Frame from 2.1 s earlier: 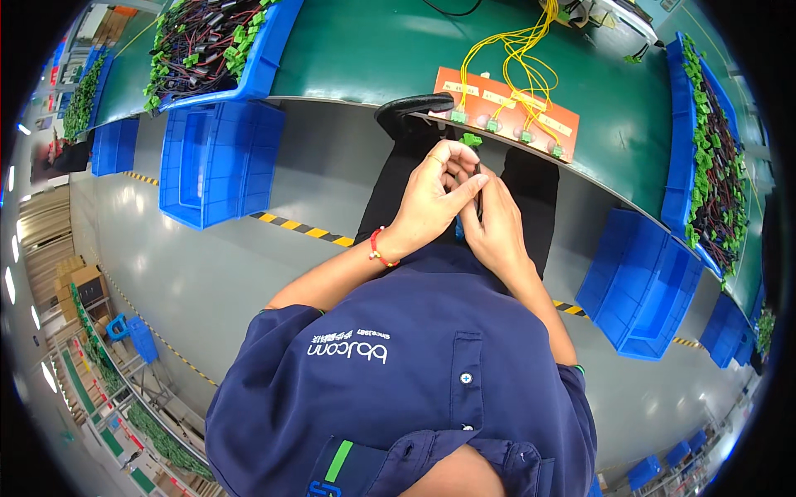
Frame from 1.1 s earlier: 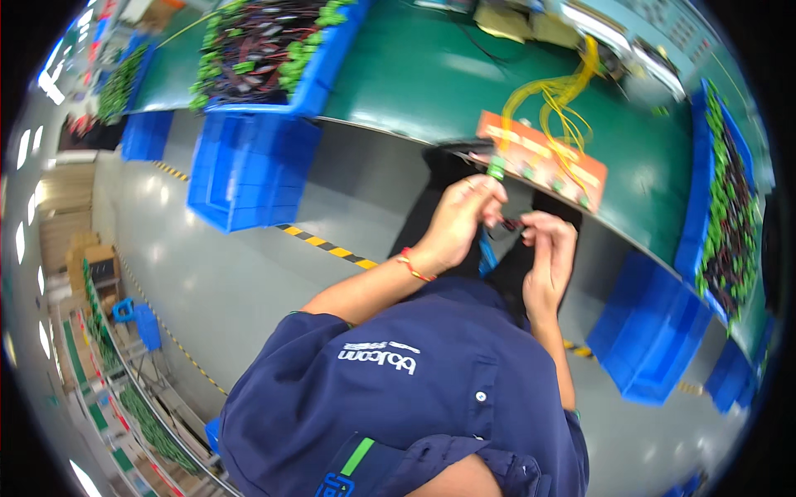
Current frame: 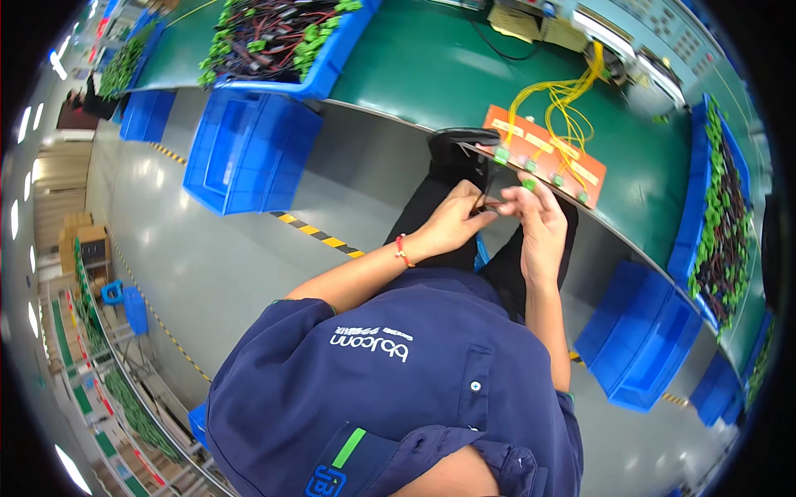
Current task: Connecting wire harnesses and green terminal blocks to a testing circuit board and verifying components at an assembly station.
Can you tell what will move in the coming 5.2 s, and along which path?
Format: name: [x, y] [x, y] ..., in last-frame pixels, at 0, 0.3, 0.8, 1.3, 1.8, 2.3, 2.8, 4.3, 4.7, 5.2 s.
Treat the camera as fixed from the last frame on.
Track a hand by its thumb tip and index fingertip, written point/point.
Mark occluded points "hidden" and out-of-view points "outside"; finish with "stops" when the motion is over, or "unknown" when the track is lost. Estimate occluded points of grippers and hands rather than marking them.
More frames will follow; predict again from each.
red and black wire harness with green plugs: [490, 205] [487, 216] [493, 225] [489, 233] [486, 237] [485, 236] [488, 230] [506, 213] stops
left hand: [495, 218]/[489, 211] [494, 228]/[485, 222] [498, 249]/[505, 247] [503, 252]/[509, 244] [507, 257]/[519, 250] [502, 257]/[512, 251] [500, 247]/[509, 234] [503, 229]/[513, 248] [499, 231]/[509, 251] [479, 186]/[489, 173]
right hand: [524, 194]/[520, 177] [524, 187]/[504, 179] [523, 183]/[515, 199] [526, 183]/[526, 200] [555, 229]/[536, 229] [547, 204]/[537, 194] [557, 199]/[548, 190] [557, 268]/[541, 254] [528, 279]/[509, 270] [570, 273]/[567, 253]

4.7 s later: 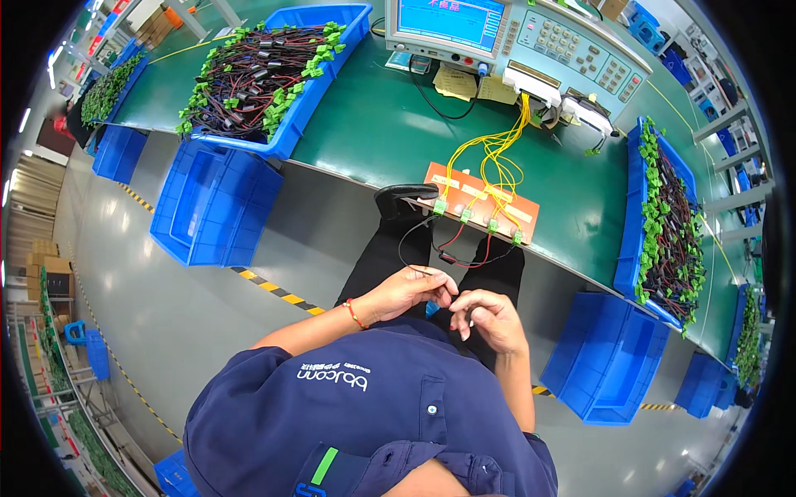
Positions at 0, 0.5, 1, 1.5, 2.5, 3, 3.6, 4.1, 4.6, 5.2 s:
red and black wire harness with green plugs: [448, 257] [448, 257] [443, 276] [426, 296] [425, 268] [433, 267] [442, 267] [418, 253] [410, 237] [412, 245]
red and black wire harness with green plugs: hidden hidden hidden hidden [676, 278] [646, 278] [664, 358] [458, 264] [461, 258] [438, 261]
left hand: [443, 273]/[454, 291] [421, 234]/[430, 222] [454, 222]/[466, 239] [434, 253]/[441, 273] [443, 232]/[477, 264] [443, 220]/[490, 254] [472, 254]/[489, 275] [455, 246]/[469, 248] [443, 232]/[455, 235] [435, 234]/[449, 232]
right hand: [472, 312]/[454, 306] [512, 301]/[508, 284] [499, 246]/[487, 237] [571, 298]/[570, 284] [683, 278]/[683, 274] [647, 264]/[653, 256] [666, 345]/[677, 348] [450, 275]/[451, 275] [488, 263]/[475, 253] [438, 276]/[435, 266]

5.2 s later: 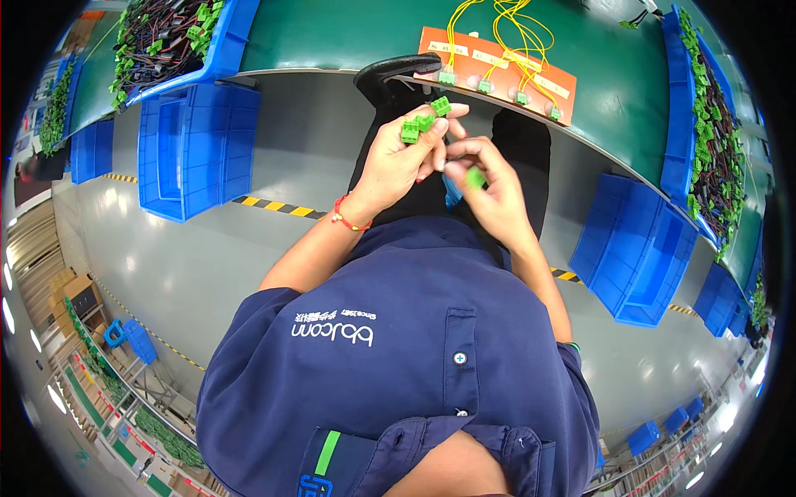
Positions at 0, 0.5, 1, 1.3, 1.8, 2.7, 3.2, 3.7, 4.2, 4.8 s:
red and black wire harness with green plugs: [415, 134] [406, 128] [404, 122] [408, 119] [415, 128] [426, 158] [433, 170] [430, 181] [426, 169] [432, 166]
red and black wire harness with green plugs: [453, 152] [458, 140] [452, 149] [447, 136] [460, 138] [459, 149] [457, 157] [461, 170] [445, 164] [428, 188]
left hand: [443, 119]/[461, 113] [441, 113]/[449, 112] [440, 105]/[440, 112] [444, 102]/[443, 107] [443, 118]/[458, 113] [456, 156]/[457, 146] [457, 174]/[455, 174] [459, 186]/[468, 182] [448, 172]/[458, 168] [438, 178]/[461, 172]
right hand: [454, 170]/[450, 157] [509, 145]/[512, 119] [479, 174]/[477, 149] [501, 150]/[495, 125] [492, 150]/[491, 134] [487, 113]/[465, 118] [488, 106]/[461, 113] [496, 101]/[466, 101] [439, 175]/[438, 176] [433, 146]/[432, 145]

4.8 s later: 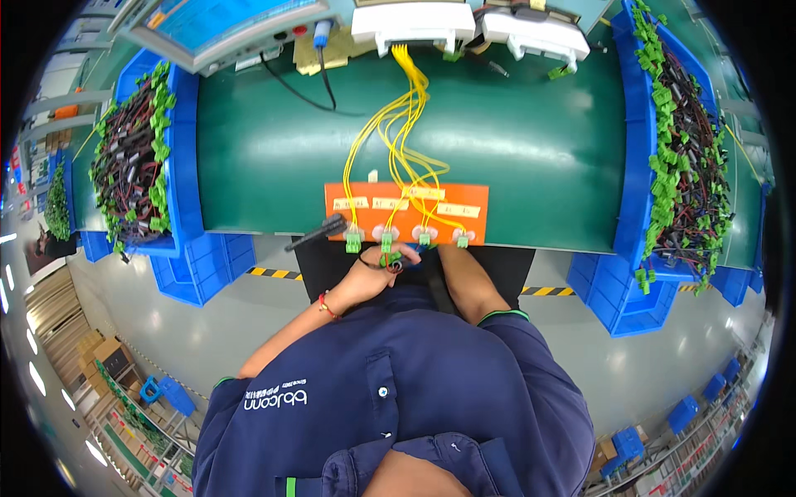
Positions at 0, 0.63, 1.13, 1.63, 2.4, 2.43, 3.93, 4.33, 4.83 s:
red and black wire harness with green plugs: [388, 260] [382, 266] [348, 280] [379, 274] [412, 278] [413, 277] [381, 236] [341, 257] [361, 245]
red and black wire harness with green plugs: [398, 263] [399, 256] [399, 269] [409, 274] [397, 255] [397, 254] [402, 225] [395, 255] [407, 275]
left hand: [396, 268]/[415, 261] [404, 271]/[415, 267] [368, 265]/[376, 246] [402, 261]/[413, 248] [433, 275]/[447, 267] [433, 275]/[447, 265] [399, 232]/[402, 234] [356, 237]/[371, 219] [388, 229]/[408, 242]
right hand: [403, 212]/[404, 208] [456, 227]/[440, 209] [450, 255]/[433, 247] [432, 240]/[414, 241] [440, 262]/[428, 246] [448, 253]/[434, 239] [444, 294]/[434, 288] [438, 279]/[426, 275] [451, 246]/[428, 244]

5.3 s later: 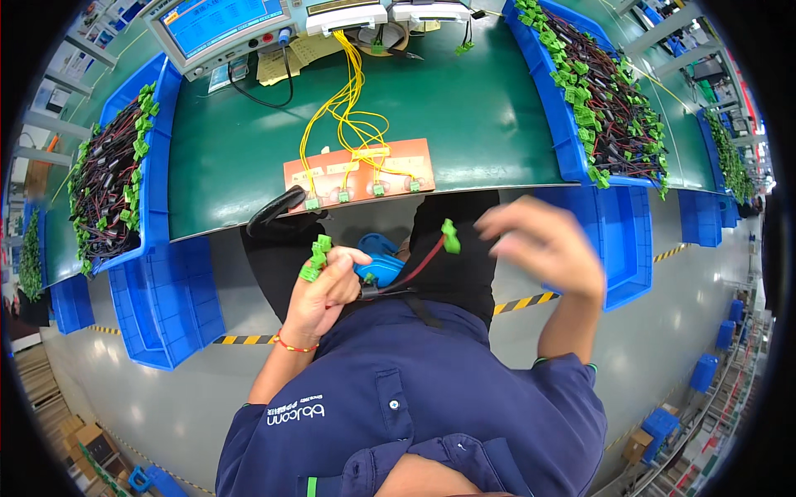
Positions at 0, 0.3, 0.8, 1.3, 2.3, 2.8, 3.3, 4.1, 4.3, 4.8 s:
red and black wire harness with green plugs: [315, 270] [316, 269] [322, 272] [338, 272] [321, 260] [332, 244] [329, 241] [328, 239] [327, 237] [342, 288]
red and black wire harness with green plugs: [369, 291] [329, 255] [335, 258] [350, 254] [318, 239] [333, 224] [332, 225] [337, 222] [337, 219] [340, 265]
red and black wire harness with green plugs: hidden hidden [617, 149] [639, 208] [365, 257] [364, 267] [376, 275] [370, 275] [371, 272] [362, 249]
left hand: [345, 255]/[367, 261] [340, 246]/[372, 254] [350, 251]/[374, 260] [372, 250]/[395, 253] [339, 229]/[354, 217] [355, 222]/[370, 214] [356, 221]/[373, 215] [349, 213]/[365, 221] [350, 211]/[368, 217] [359, 254]/[357, 231]
right hand: [509, 243]/[503, 220] [610, 143]/[611, 134] [612, 157]/[616, 141] [648, 192]/[633, 148] [378, 247]/[361, 246] [371, 285]/[354, 288] [393, 292]/[377, 295] [385, 291]/[369, 295] [382, 291]/[367, 294] [363, 259]/[352, 254]

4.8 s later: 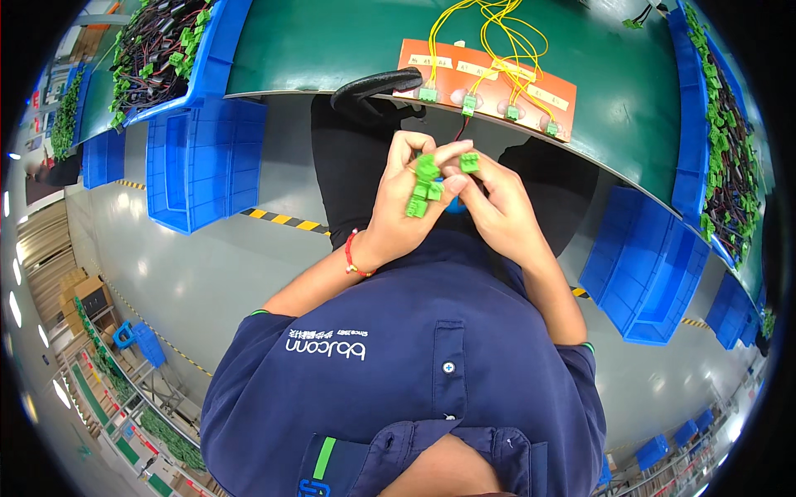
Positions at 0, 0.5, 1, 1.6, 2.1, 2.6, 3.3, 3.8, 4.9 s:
red and black wire harness with green plugs: [419, 203] [385, 147] [384, 141] [367, 183] [390, 188] [400, 204] [456, 205] [368, 182] [384, 165]
red and black wire harness with green plugs: [427, 176] [390, 125] [392, 125] [369, 158] [403, 160] [417, 177] [472, 185] [370, 157] [401, 150]
red and black wire harness with green plugs: [458, 168] [431, 149] [439, 146] [447, 177] [454, 182] [466, 187] [452, 160] [456, 168] [457, 164]
left hand: [453, 172]/[459, 146] [425, 122]/[439, 130] [417, 125]/[433, 124] [403, 152]/[418, 158] [448, 172]/[456, 178] [450, 179]/[474, 178] [481, 192]/[491, 179] [397, 145]/[411, 132] [419, 150]/[440, 171]
right hand: [455, 179]/[443, 168] [454, 184]/[444, 159] [475, 170]/[452, 171] [534, 172]/[507, 165] [506, 164]/[474, 191] [515, 125]/[516, 171] [486, 187]/[487, 162] [551, 145]/[510, 140] [553, 210]/[536, 202]

